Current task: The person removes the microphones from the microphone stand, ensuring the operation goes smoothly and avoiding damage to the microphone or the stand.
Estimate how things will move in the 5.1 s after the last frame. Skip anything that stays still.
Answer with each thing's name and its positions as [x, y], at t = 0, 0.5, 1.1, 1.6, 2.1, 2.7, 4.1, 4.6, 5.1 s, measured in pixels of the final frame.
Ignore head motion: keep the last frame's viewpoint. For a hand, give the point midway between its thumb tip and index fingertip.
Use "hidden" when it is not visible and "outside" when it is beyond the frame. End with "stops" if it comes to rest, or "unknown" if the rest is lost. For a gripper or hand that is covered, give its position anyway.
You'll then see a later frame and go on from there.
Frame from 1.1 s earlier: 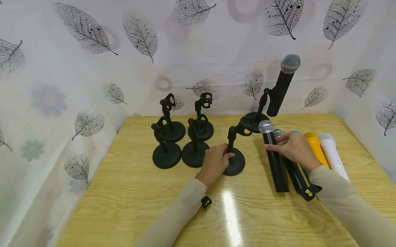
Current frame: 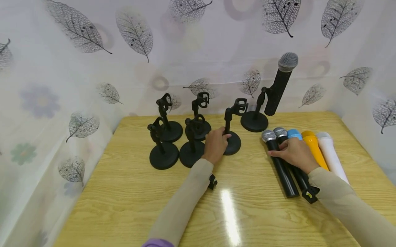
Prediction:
plain black microphone with silver head: [280, 165] [281, 165] [283, 165] [283, 165] [288, 164] stops
black round-base microphone stand: [228, 123] [227, 118] [226, 114] stops
left hand: [230, 133] [229, 126] [228, 121] [227, 121] [227, 121] [230, 128] [264, 93] [264, 95] [262, 98]
right hand: [274, 151] [274, 151] [276, 152] [276, 157] [281, 153] [283, 152] [279, 137] [272, 145] [270, 148]

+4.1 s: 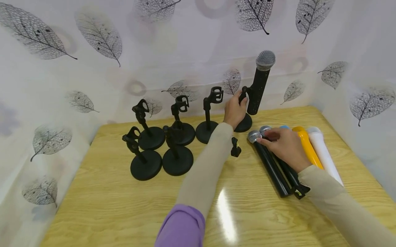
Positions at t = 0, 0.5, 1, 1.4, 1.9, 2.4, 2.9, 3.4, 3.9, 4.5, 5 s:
black round-base microphone stand: [242, 103] [241, 103] [240, 105] [240, 109] [241, 113] [241, 119] [239, 126] [233, 135] [229, 141] [222, 148] [214, 153]
speckled black microphone with silver head: [259, 83] [258, 84] [257, 87] [257, 90] [259, 94] [260, 99] [259, 106] [254, 114] [249, 121] [240, 127] [232, 131]
left hand: [244, 93] [245, 95] [243, 98] [243, 102] [246, 108] [246, 114] [243, 124] [238, 134] [233, 140] [226, 146] [218, 151]
right hand: [261, 137] [255, 146] [253, 149] [255, 145] [259, 138] [264, 129] [264, 123] [254, 119] [245, 122] [237, 130] [229, 134]

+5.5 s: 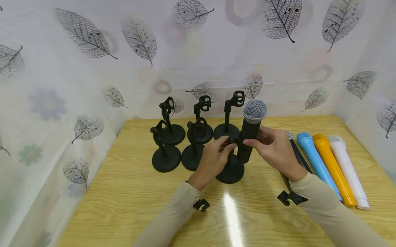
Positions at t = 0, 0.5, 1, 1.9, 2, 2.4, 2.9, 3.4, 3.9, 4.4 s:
speckled black microphone with silver head: [249, 131] [249, 131] [252, 128] [256, 121] [257, 120] [258, 117] [262, 114] [267, 110] [270, 107] [274, 104]
right hand: [246, 135] [246, 135] [248, 133] [250, 127] [251, 126] [253, 123] [256, 119] [261, 116] [264, 112] [267, 109]

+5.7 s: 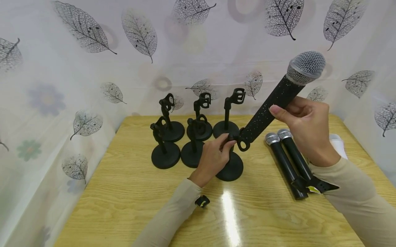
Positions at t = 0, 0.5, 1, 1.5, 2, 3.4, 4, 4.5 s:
black round-base microphone stand: [231, 149] [231, 149] [230, 149] [231, 149] [231, 149] [230, 143] [230, 140] [230, 139]
speckled black microphone with silver head: [280, 98] [283, 96] [283, 94] [313, 75] [292, 102] [263, 150] [263, 154] [264, 155]
right hand: [272, 103] [274, 100] [274, 100] [298, 84] [284, 104] [262, 140] [260, 149] [263, 150]

